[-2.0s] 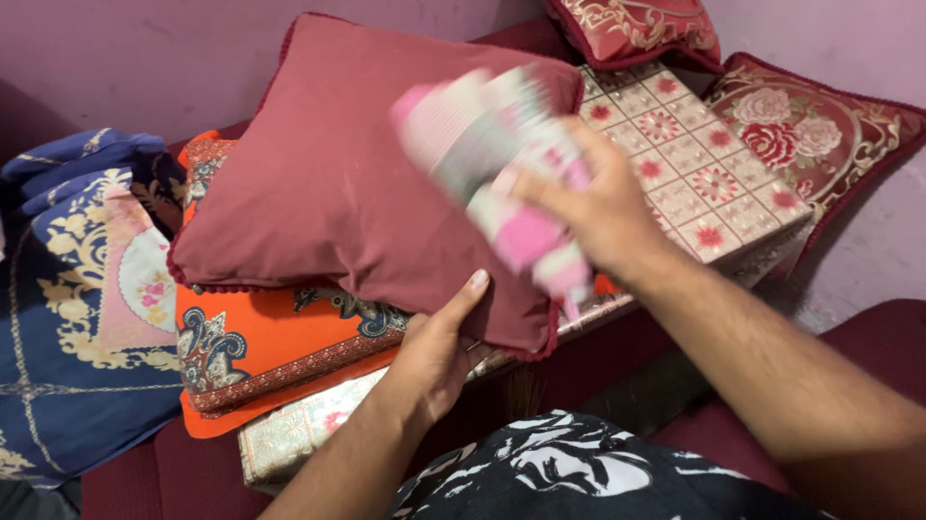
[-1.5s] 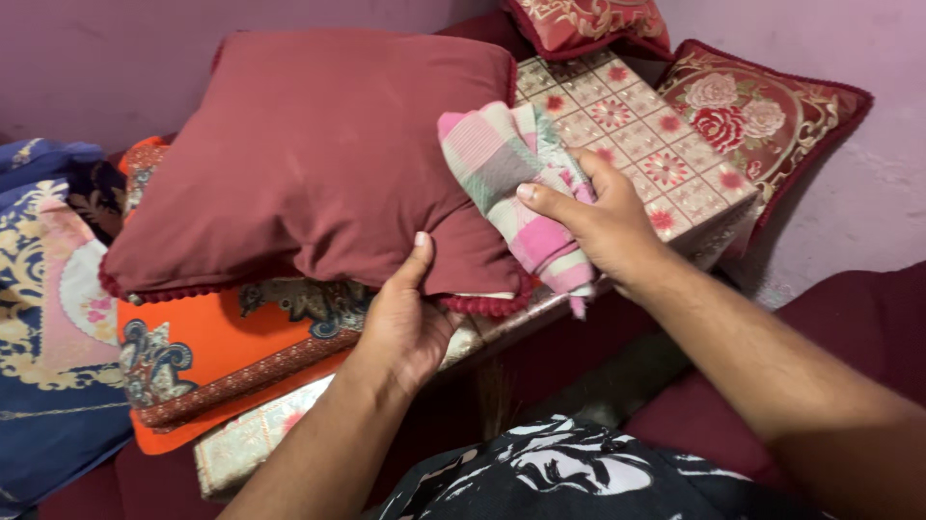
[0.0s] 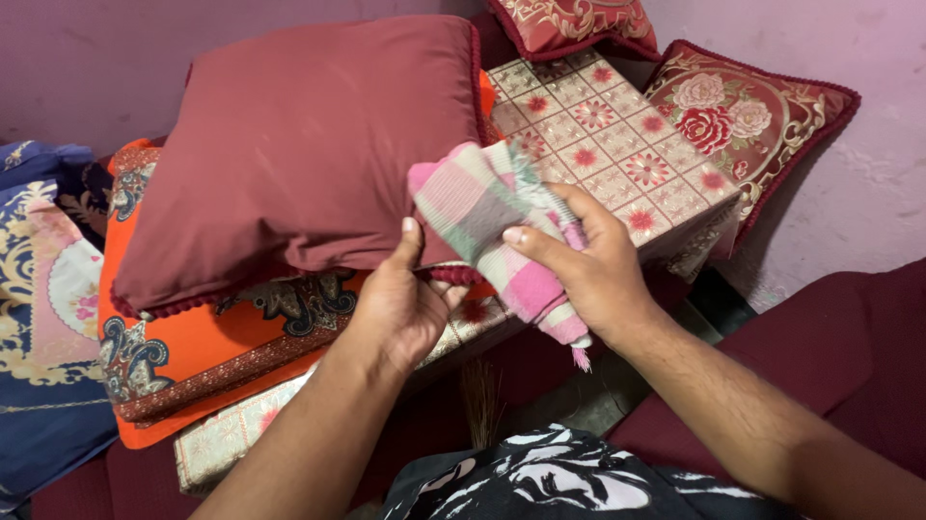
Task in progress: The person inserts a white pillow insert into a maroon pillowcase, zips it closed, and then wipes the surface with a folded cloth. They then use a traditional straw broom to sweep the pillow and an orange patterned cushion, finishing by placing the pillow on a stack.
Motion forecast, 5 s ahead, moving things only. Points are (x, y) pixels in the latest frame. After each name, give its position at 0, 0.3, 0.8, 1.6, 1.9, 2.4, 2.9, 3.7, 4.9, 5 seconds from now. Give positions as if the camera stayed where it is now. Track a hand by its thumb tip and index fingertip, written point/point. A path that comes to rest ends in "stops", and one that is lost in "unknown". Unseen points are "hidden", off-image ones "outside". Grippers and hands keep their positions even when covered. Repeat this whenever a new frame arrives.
plain maroon pillow: (311, 156) (390, 185) (444, 209) (394, 278) (398, 276) (401, 260) (426, 298) (416, 290) (545, 131) (540, 122)
pink checked folded cloth: (499, 238) (598, 175) (568, 213) (380, 171) (477, 100) (531, 175) (441, 166) (641, 231) (721, 207) (712, 215)
left hand: (408, 219)/(450, 227) (444, 304)/(451, 307) (350, 241)/(316, 260) (340, 157)/(350, 138) (347, 173)/(352, 189) (295, 191)/(229, 171) (430, 205)/(342, 142) (395, 216)/(274, 178) (484, 118)/(486, 136) (467, 117)/(471, 124)
right hand: (516, 234)/(521, 200) (591, 174)/(637, 147) (555, 217)/(613, 173) (409, 223)/(414, 93) (475, 86)/(484, 42) (521, 169)/(567, 149) (434, 181)/(479, 112) (627, 225)/(685, 197) (727, 191)/(763, 167) (719, 200)/(753, 175)

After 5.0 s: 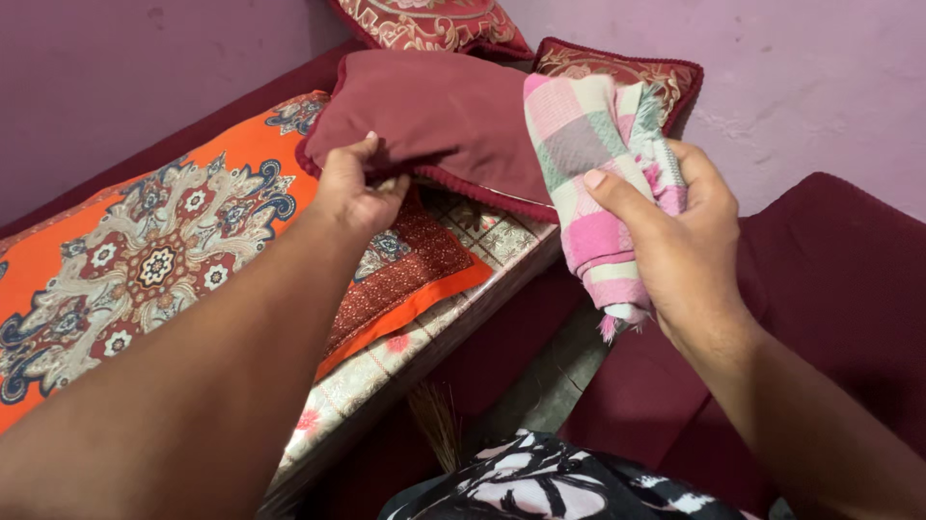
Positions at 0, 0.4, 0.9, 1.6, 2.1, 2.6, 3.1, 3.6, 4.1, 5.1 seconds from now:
pink checked folded cloth: (600, 191) (553, 224) (463, 270) (344, 215) (191, 327) (302, 277) (365, 242) (115, 416) (221, 226) (254, 257)
orange patterned cushion: (159, 266) (159, 266) (159, 266) (159, 266) (189, 257) (195, 262) (206, 257) (265, 269) (226, 274) (262, 261)
left hand: (370, 132)/(378, 139) (357, 128)/(369, 149) (139, 310)/(169, 301) (65, 379)/(14, 386) (133, 391)/(87, 391) (130, 396)/(139, 391) (129, 396)/(156, 395) (216, 454)/(220, 432) (193, 431)/(90, 398) (154, 428)/(91, 373)
right hand: (601, 176)/(628, 148) (544, 216)/(567, 180) (446, 268)/(471, 226) (327, 228)/(369, 175) (187, 370)/(205, 293) (309, 309)/(316, 230) (340, 255)/(375, 203) (127, 460)/(124, 349) (200, 242)/(238, 176) (236, 270)/(270, 214)

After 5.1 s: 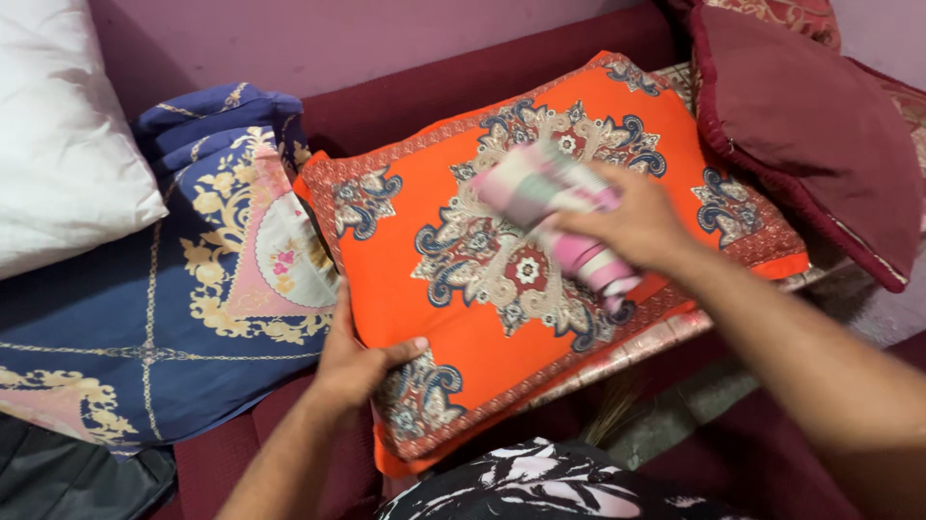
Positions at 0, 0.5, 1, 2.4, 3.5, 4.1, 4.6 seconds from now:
plain maroon pillow: (810, 133) (810, 133) (810, 133) (814, 169) (509, 193) (447, 185) (447, 185)
pink checked folded cloth: (557, 217) (736, 195) (644, 255) (597, 283) (576, 193) (581, 179) (649, 257)
orange patterned cushion: (547, 220) (535, 213) (513, 387) stops
left hand: (421, 346)/(356, 270) (407, 334)/(362, 274) (575, 241)/(540, 241) (587, 209)/(585, 210) (566, 100)/(568, 89) (637, 128)/(619, 110) (704, 186)/(668, 153)
right hand: (555, 227)/(574, 176) (723, 194)/(767, 187) (642, 256)/(660, 218) (796, 199)/(762, 226) (682, 222)/(718, 181) (576, 256)/(632, 155) (642, 281)/(618, 219)

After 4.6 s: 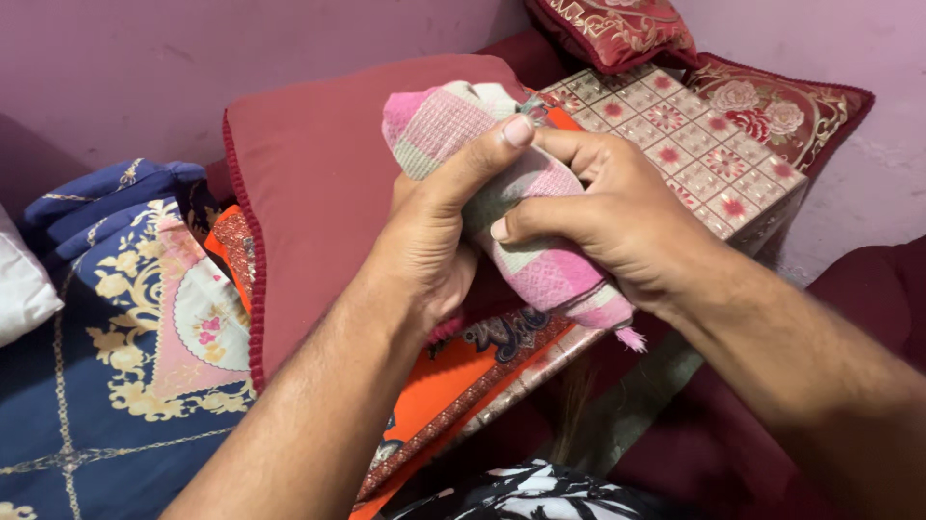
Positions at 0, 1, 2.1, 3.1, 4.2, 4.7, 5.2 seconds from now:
pink checked folded cloth: (506, 202) (676, 388) (655, 506) (563, 433) (575, 416) (578, 450) (635, 489)
straw broom with red and blue handle: (572, 426) (572, 426) (572, 426) (572, 426) (592, 373) (659, 374) (721, 385)
left hand: (505, 129)/(508, 120) (811, 385)/(775, 337) (746, 488)/(712, 456) (597, 397)/(576, 379) (617, 387)/(601, 367) (638, 446)/(625, 407) (721, 519)/(699, 435)
right hand: (505, 222)/(480, 179) (745, 453)/(812, 351) outside/(702, 497) (621, 390)/(634, 368) (593, 382)/(593, 378) (691, 341)/(688, 340) (768, 240)/(754, 246)

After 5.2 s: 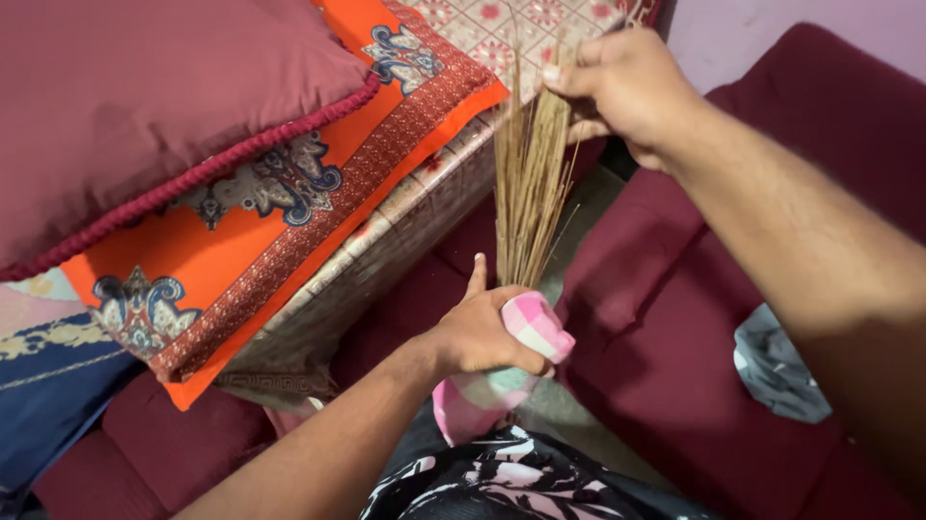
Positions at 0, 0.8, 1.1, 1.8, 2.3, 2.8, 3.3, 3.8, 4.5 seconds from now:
plain maroon pillow: (145, 79) (145, 79) (145, 79) (145, 79) (145, 79) (145, 79) (145, 79) (150, 80) (166, 102)
pink checked folded cloth: (499, 368) (478, 303) (462, 233) outside (476, 38) (483, 24) stops
straw broom with red and blue handle: (524, 238) (349, 263) (294, 227) (301, 4) (283, 25) (309, 12) (435, 81) (460, 56) (429, 73)
left hand: (547, 370)/(542, 302) (466, 233)/(474, 221) (408, 141)/(439, 147) outside outside outside (257, 52)/(242, 74) (304, 84)/(320, 124) (340, 129)/(353, 145)
right hand: (552, 72)/(545, 85) (457, 162)/(450, 155) (451, 260)/(430, 193) outside outside (354, 118)/(367, 94) (436, 139)/(454, 138) (447, 110)/(462, 122) (448, 138)/(457, 147)

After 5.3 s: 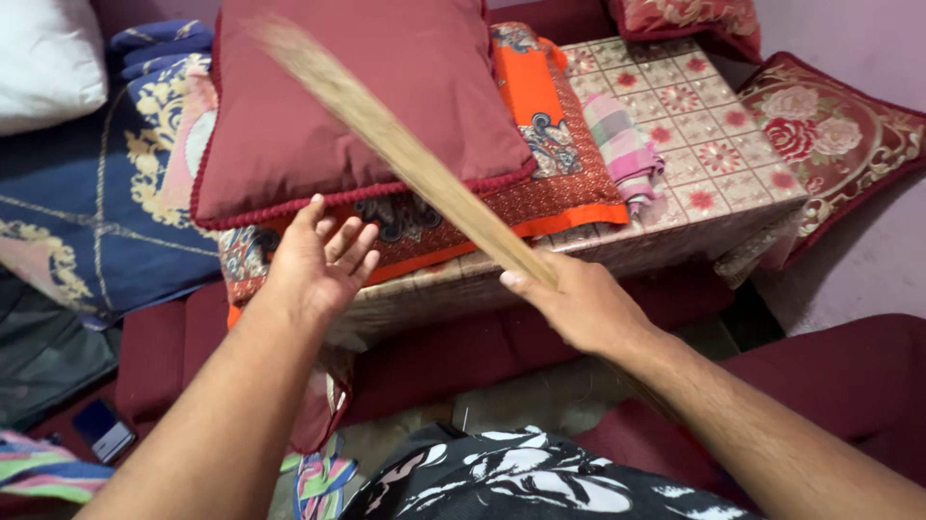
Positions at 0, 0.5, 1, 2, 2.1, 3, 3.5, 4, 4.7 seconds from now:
plain maroon pillow: (362, 94) (362, 94) (383, 103) (395, 125) (390, 127) (401, 158) (446, 153) (394, 156) (374, 124)
straw broom with red and blue handle: (499, 246) (577, 265) (397, 328) (420, 322) (471, 315) (451, 296) (468, 310) (421, 306) (514, 322)
left hand: (318, 198)/(335, 215) (233, 234)/(253, 243) (244, 225)/(253, 227) (290, 268)/(277, 274) (289, 269)/(275, 276) (301, 304)/(290, 309) (218, 117)/(217, 113) (300, 133)/(248, 79) (225, 171)/(200, 78)
right hand: (513, 277)/(531, 288) (558, 269)/(570, 299) (395, 373)/(428, 371) (396, 342)/(426, 341) (443, 318)/(468, 336) (426, 298)/(440, 327) (443, 322)/(462, 356) (402, 342)/(435, 337) (484, 341)/(497, 362)

